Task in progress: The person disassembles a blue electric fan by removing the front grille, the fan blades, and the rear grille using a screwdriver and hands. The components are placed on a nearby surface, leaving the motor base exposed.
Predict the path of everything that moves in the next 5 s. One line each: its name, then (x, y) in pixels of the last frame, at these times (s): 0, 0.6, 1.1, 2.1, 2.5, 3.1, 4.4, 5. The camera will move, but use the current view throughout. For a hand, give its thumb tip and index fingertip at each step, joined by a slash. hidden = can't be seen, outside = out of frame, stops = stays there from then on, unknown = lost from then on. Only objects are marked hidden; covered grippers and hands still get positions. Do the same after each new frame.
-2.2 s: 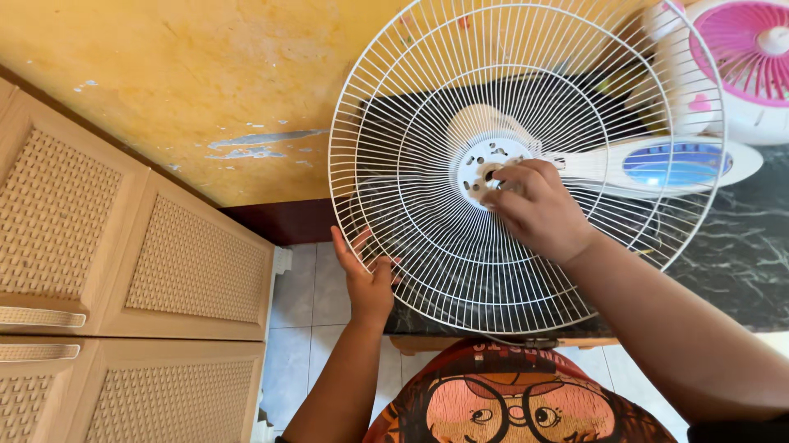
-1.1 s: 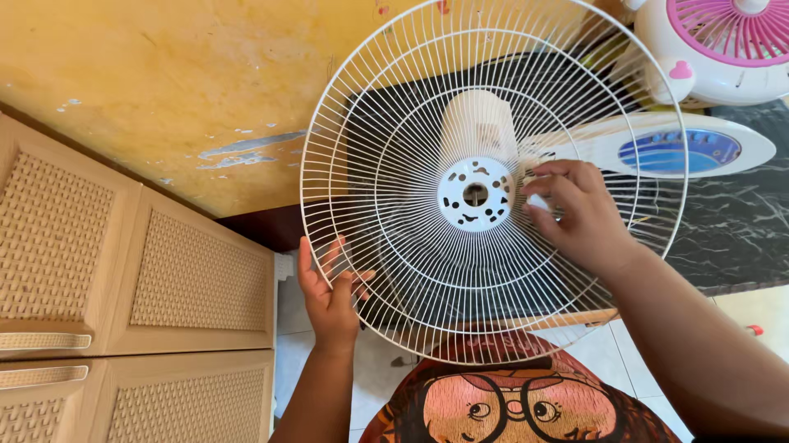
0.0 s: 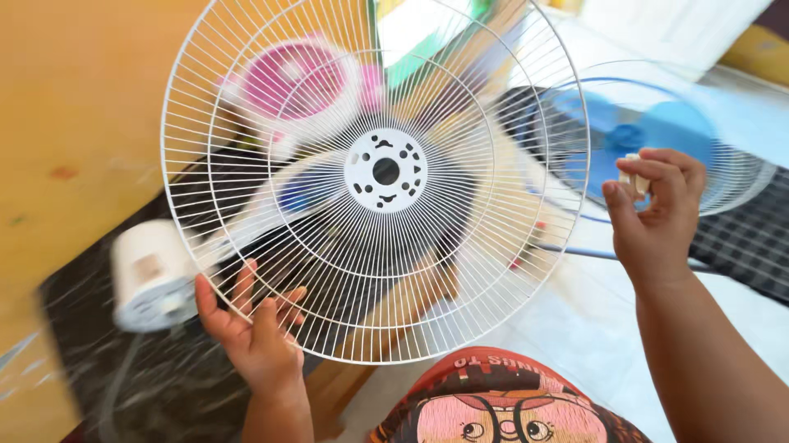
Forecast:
white wire fan grille: (383, 171) (662, 92) (645, 81) (661, 114) (652, 130) (641, 135) hidden hidden
white plastic lock nut: (634, 177) outside outside (690, 170) (690, 170) (690, 170) hidden hidden
grey power cord with plug: (117, 375) (117, 375) (117, 375) (117, 375) (117, 375) (117, 375) (117, 375) (188, 431)
left hand: (269, 302)/(201, 279) (537, 149)/(509, 110) (552, 121)/(523, 94) (559, 141)/(535, 119) (559, 145)/(535, 130) (525, 156)/(521, 157) (309, 388)/(296, 374) (258, 416)/(267, 413)
right hand: (603, 180)/(621, 172) outside outside outside/(767, 139) (770, 154)/(750, 158) (757, 157)/(783, 143) (393, 247)/(377, 235) (303, 298)/(288, 294)

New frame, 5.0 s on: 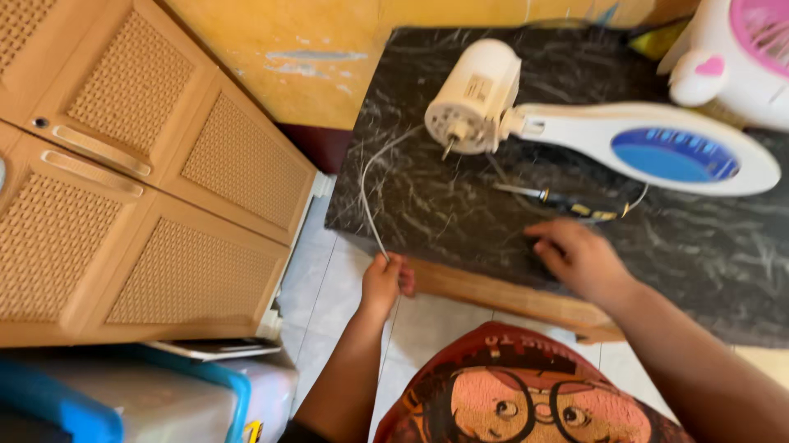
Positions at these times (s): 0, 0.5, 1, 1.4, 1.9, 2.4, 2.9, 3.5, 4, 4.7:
white fan motor body with blue panel: (586, 130) (586, 130) (586, 130) (594, 153) (566, 122) (496, 92) (496, 82) stops
grey power cord with plug: (372, 221) (462, 202) (471, 180) (456, 151) stops
black and yellow screwdriver: (563, 203) (563, 203) (563, 203) (563, 203) (563, 203) (563, 203) (532, 192) (517, 133) (520, 117) (520, 117)
pink and white cat-shaped fan: (746, 49) (746, 49) (746, 49) (746, 49) (746, 49) (746, 49) (746, 49) (746, 49) (746, 49) (756, 66)
left hand: (397, 257)/(402, 262) (413, 165)/(426, 163) (385, 161)/(423, 173) (419, 122)/(420, 121) (419, 108)/(417, 102) (364, 108)/(362, 101) (372, 122)/(355, 106) (370, 153)/(358, 133) (502, 184)/(506, 163) (629, 219)/(638, 193)
right hand: (540, 249)/(532, 231) (516, 282)/(502, 283) (573, 193)/(571, 166) (728, 174)/(776, 162) (717, 156)/(740, 149) (603, 91)/(632, 73) (561, 192)/(542, 167) (535, 151)/(540, 131) (670, 144)/(685, 118) outside

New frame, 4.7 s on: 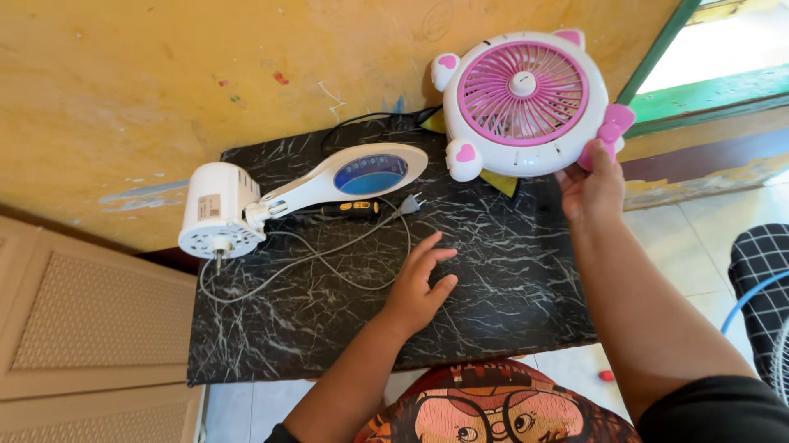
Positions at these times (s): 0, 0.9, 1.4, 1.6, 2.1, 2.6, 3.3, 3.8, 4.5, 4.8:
pink and white cat-shaped fan: (524, 103) (467, 226) (463, 192) (466, 196) (461, 195) (464, 201) (460, 203) (460, 210) stops
small white round fan knob: (523, 84) (523, 84) (485, 218) (483, 223) (485, 221) (483, 233) (479, 233) (480, 242) stops
left hand: (453, 280)/(453, 254) (397, 250)/(349, 185) (428, 213)/(365, 144) (430, 215)/(388, 144) (431, 216)/(409, 149) (434, 231)/(407, 168) (426, 238)/(397, 176) (428, 239)/(402, 183) (430, 241)/(403, 185) (434, 244)/(409, 187)
right hand: (600, 143)/(593, 135) (570, 152)/(563, 125) (461, 240)/(490, 208) (457, 237)/(479, 214) (474, 256)/(462, 245) (474, 253)/(468, 237) (473, 269)/(458, 253) (452, 290)/(442, 278) (452, 297)/(442, 290) (474, 262)/(483, 240)

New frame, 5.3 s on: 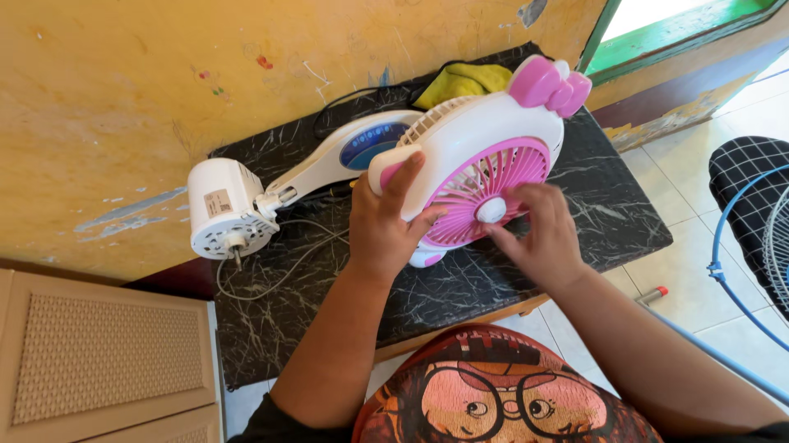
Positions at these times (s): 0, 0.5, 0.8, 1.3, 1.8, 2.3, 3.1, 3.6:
small white round fan knob: (491, 210) (490, 211) (496, 211) (495, 213) (489, 209) (483, 209) (583, 299) outside
left hand: (449, 214)/(420, 155) (451, 217)/(423, 157) (450, 218)/(421, 159) (453, 219)/(415, 160) (449, 218)/(415, 160) (440, 221)/(417, 167) (530, 328)/(550, 314) outside
right hand: (486, 227)/(510, 191) (493, 240)/(488, 233) (487, 231)/(479, 213) (500, 250)/(476, 236) (491, 237)/(480, 227) (488, 238)/(469, 217) (587, 318)/(590, 286) outside

